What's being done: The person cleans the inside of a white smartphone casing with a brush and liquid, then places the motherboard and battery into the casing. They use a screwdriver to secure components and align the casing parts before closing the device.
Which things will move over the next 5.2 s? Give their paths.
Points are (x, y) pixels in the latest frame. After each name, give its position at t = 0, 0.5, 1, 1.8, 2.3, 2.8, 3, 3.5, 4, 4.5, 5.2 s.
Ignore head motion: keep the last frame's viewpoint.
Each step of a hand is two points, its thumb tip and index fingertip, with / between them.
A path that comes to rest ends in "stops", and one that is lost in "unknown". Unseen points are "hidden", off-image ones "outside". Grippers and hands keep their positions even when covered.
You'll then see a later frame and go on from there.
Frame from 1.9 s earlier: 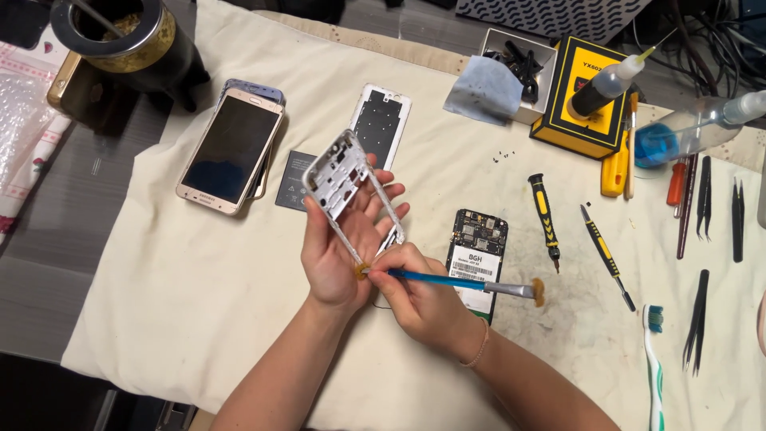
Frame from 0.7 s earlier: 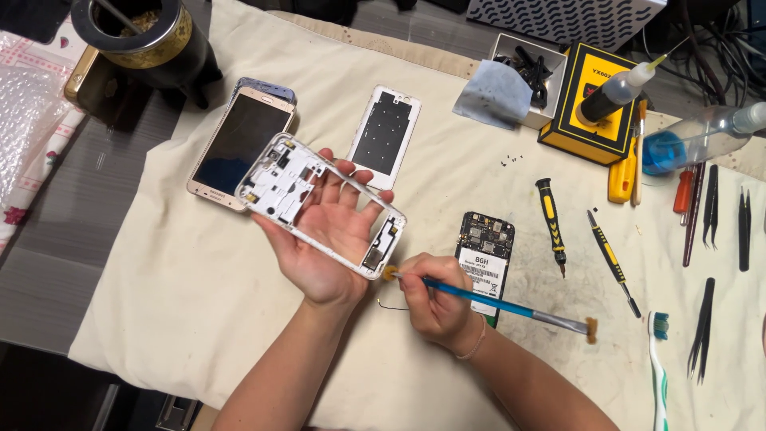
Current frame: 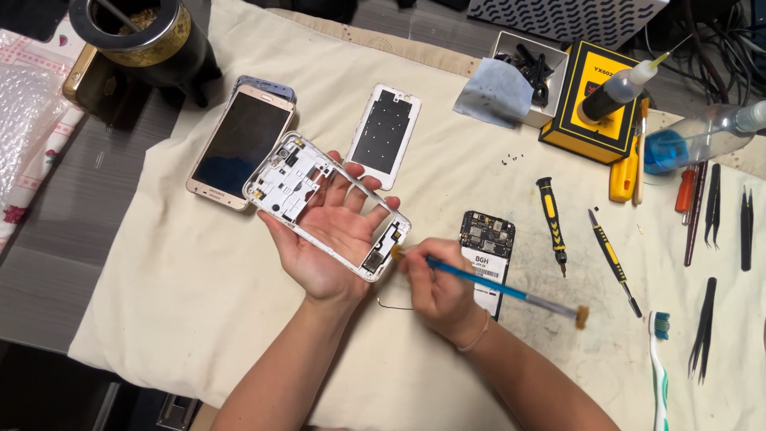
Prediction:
white phone midframe casing: (327, 206) (353, 208) (389, 237) (446, 257) (462, 251) (455, 219) (412, 221) (405, 199) (404, 205) (400, 205) (418, 211)
blue double-ended brush: (491, 284) (526, 232) (541, 236) (608, 343) (555, 352) (509, 349) (445, 336) (486, 329) (531, 305) (502, 337) (543, 312)
left hand: (262, 211)/(334, 156) (288, 191)/(370, 159) (333, 188)/(447, 197) (422, 213)/(434, 218) (436, 232)/(418, 235) (394, 214)/(427, 182) (376, 233)/(417, 169) (349, 211)/(462, 207) (358, 217)/(462, 211) (352, 219)/(458, 214) (374, 220)/(466, 221)
right hand: (417, 256)/(412, 255) (454, 212)/(453, 219) (521, 264)/(508, 248) (610, 366)/(609, 361) (511, 296)/(508, 266) (490, 285)/(487, 285) (428, 300)/(417, 291) (468, 307)/(436, 268) (481, 268)/(469, 256) (451, 291)/(440, 278) (491, 266)/(476, 257)

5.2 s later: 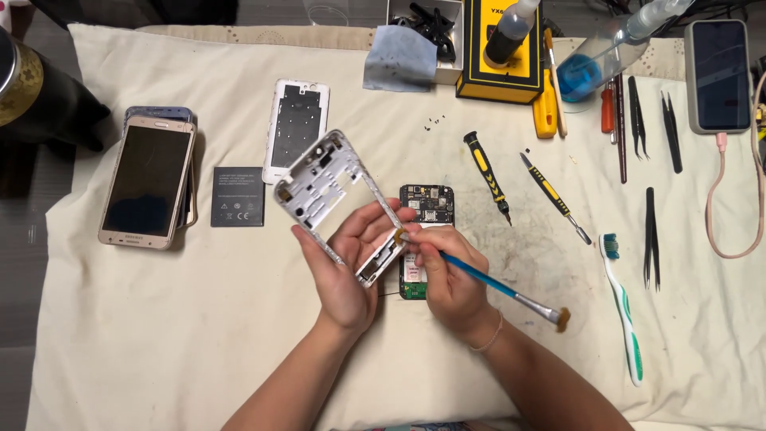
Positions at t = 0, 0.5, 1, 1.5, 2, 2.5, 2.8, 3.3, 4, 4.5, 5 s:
white phone midframe casing: (341, 207) (391, 218) (443, 249) (396, 225) (320, 223) (339, 178) (304, 168) (313, 193) (337, 210) stops
blue double-ended brush: (481, 277) (506, 269) (539, 290) (462, 323) (488, 239) (552, 264) (558, 273) stops
thin black antenna cable: (389, 293) (389, 293) (389, 293) (389, 293) (389, 293) (389, 293) (345, 316) (367, 285) (399, 239) (401, 242) hidden
left hand: (295, 229)/(396, 203) (344, 227)/(424, 227) (403, 233)/(456, 268) (350, 219)/(439, 244) (261, 248)/(352, 239) (318, 199)/(335, 193) (294, 192)/(307, 184) (305, 206)/(273, 181) (411, 242)/(414, 234) (415, 244)/(417, 238) (419, 250)/(424, 239)
right hand: (429, 242)/(412, 237) (450, 229)/(431, 228) (479, 234)/(457, 228) (400, 287)/(388, 279) (463, 274)/(491, 298) (535, 280)/(552, 267) (372, 315)/(369, 299) (396, 267)/(402, 266) (410, 250)/(409, 248) stops

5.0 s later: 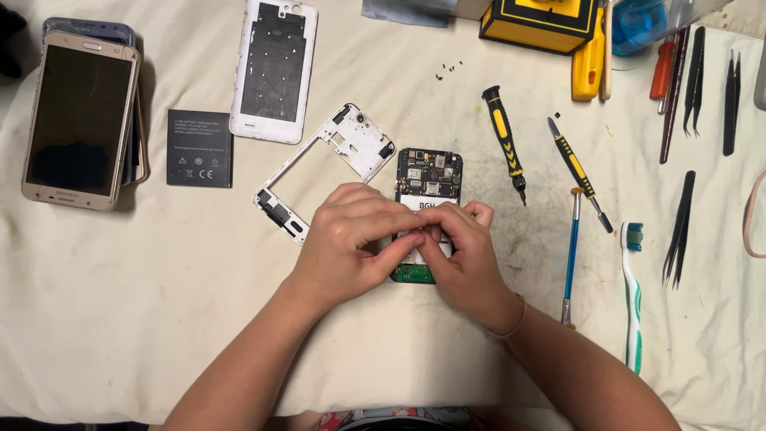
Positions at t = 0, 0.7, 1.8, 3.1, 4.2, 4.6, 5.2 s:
left hand: (419, 233)/(426, 221) (418, 230)/(421, 228) (401, 203)/(399, 203) (397, 211)/(396, 208) (401, 216)/(408, 204) stops
right hand: (411, 231)/(411, 227) (411, 231)/(407, 234) (406, 229)/(412, 233) (414, 237)/(403, 216) (421, 237)/(408, 216) (423, 225)/(406, 197) (427, 222)/(411, 191)

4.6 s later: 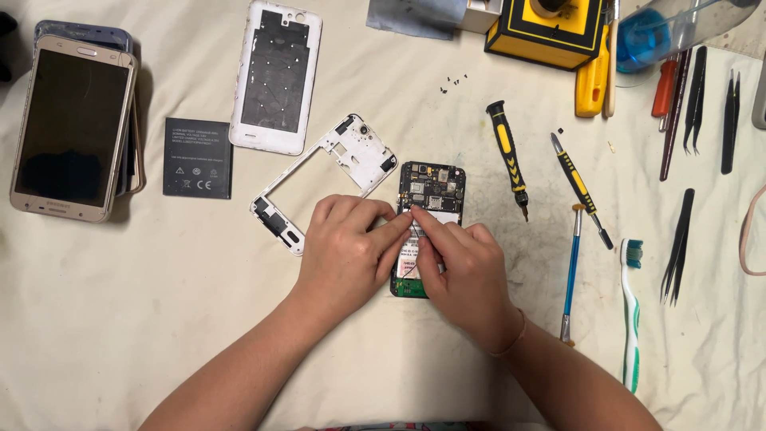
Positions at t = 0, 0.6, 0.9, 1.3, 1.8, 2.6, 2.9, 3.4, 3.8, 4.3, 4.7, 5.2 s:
white phone midframe casing: (324, 183) (324, 183) (324, 183) (324, 183) (324, 183) (324, 183) (324, 183) (324, 183) (335, 174) (342, 168) (367, 203) (361, 195)
thin black antenna cable: (416, 255) (414, 251) (412, 251) (406, 260) (404, 248) (421, 230) (426, 229) (439, 228) (430, 252) stops
left hand: (403, 230)/(410, 217) (404, 231)/(409, 218) (403, 232)/(407, 220) (403, 232)/(408, 220) (405, 230)/(407, 217) (419, 238)/(418, 229) (422, 241)/(424, 232) (430, 241)/(434, 230) (372, 204)/(340, 160) (368, 202)/(314, 134) (393, 213)/(343, 148) (387, 225)/(346, 159)
right hand: (425, 239)/(409, 211) (430, 236)/(414, 205) (424, 235)/(406, 206) (426, 234)/(404, 207) (441, 221)/(411, 200) (477, 191)/(481, 179) (458, 205)/(457, 200) (461, 213)/(461, 198) (462, 212)/(460, 198) (476, 203)/(468, 191) (465, 219)/(463, 211) (467, 209)/(465, 204)

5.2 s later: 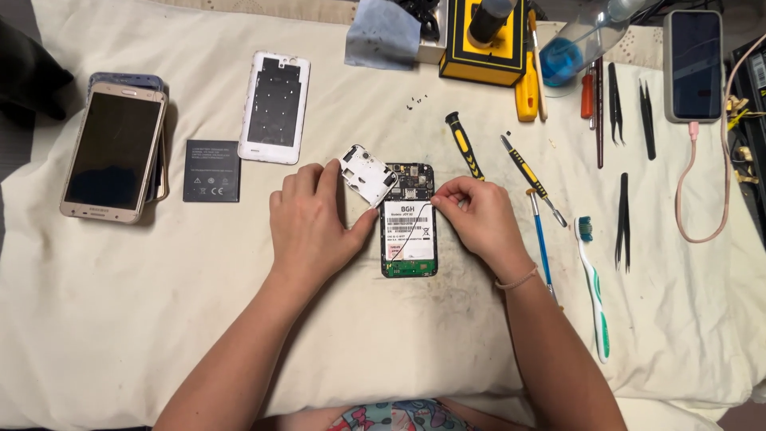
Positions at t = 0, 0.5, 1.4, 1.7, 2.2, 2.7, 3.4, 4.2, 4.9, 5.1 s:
black and yellow screwdriver: (466, 150) (466, 150) (520, 181) (497, 187) (490, 191) (491, 189) (480, 199) (477, 202) (469, 236) (462, 238)
left hand: (372, 215)/(334, 164) (387, 218)/(356, 160) (433, 268)/(432, 221) (430, 263)/(423, 207) (432, 269)/(429, 208) (430, 262)/(424, 210) (427, 258)/(412, 209) (427, 258)/(409, 206) (429, 273)/(411, 202) (430, 277)/(405, 198)
right hand: (439, 202)/(438, 198) (459, 195)/(467, 191) (477, 184)/(482, 179) (458, 193)/(453, 191) (451, 196)/(446, 191) (452, 195)/(446, 190) (437, 202)/(431, 191) (437, 202)/(430, 193) (438, 222)/(426, 213) (434, 222)/(422, 211)

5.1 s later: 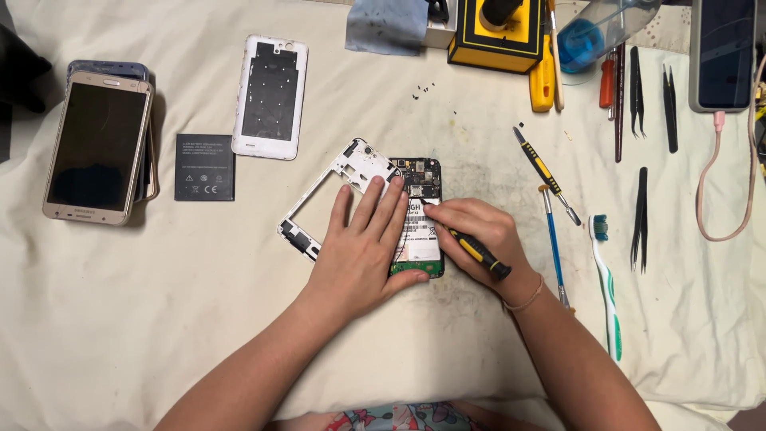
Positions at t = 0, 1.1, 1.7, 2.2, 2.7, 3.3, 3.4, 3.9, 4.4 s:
white phone midframe casing: (339, 200) (402, 211) (408, 226) (413, 211) (412, 221) (394, 212) (378, 202) (337, 194) (345, 201)
BGH phone body with exposed motherboard: (415, 218) (415, 218) (415, 218) (414, 223) (412, 221) (394, 211) (378, 202) (342, 195) (350, 202)
black and yellow screwdriver: (469, 244) (476, 189) stops
left hand: (434, 280)/(407, 196) (390, 206)/(396, 214) (379, 211)/(407, 203) (322, 197)/(363, 181) (369, 203)/(378, 178) (362, 191)/(340, 151) (343, 178)/(318, 134) (324, 170)/(323, 140) (330, 173)/(336, 156)
right hand: (439, 222)/(425, 211) (446, 216)/(437, 211) (437, 218)/(436, 194) (443, 201)/(445, 181) (435, 196)/(437, 189) (435, 175)/(421, 155) (422, 167)/(407, 146) (379, 165)/(373, 125) (371, 162)/(367, 146)

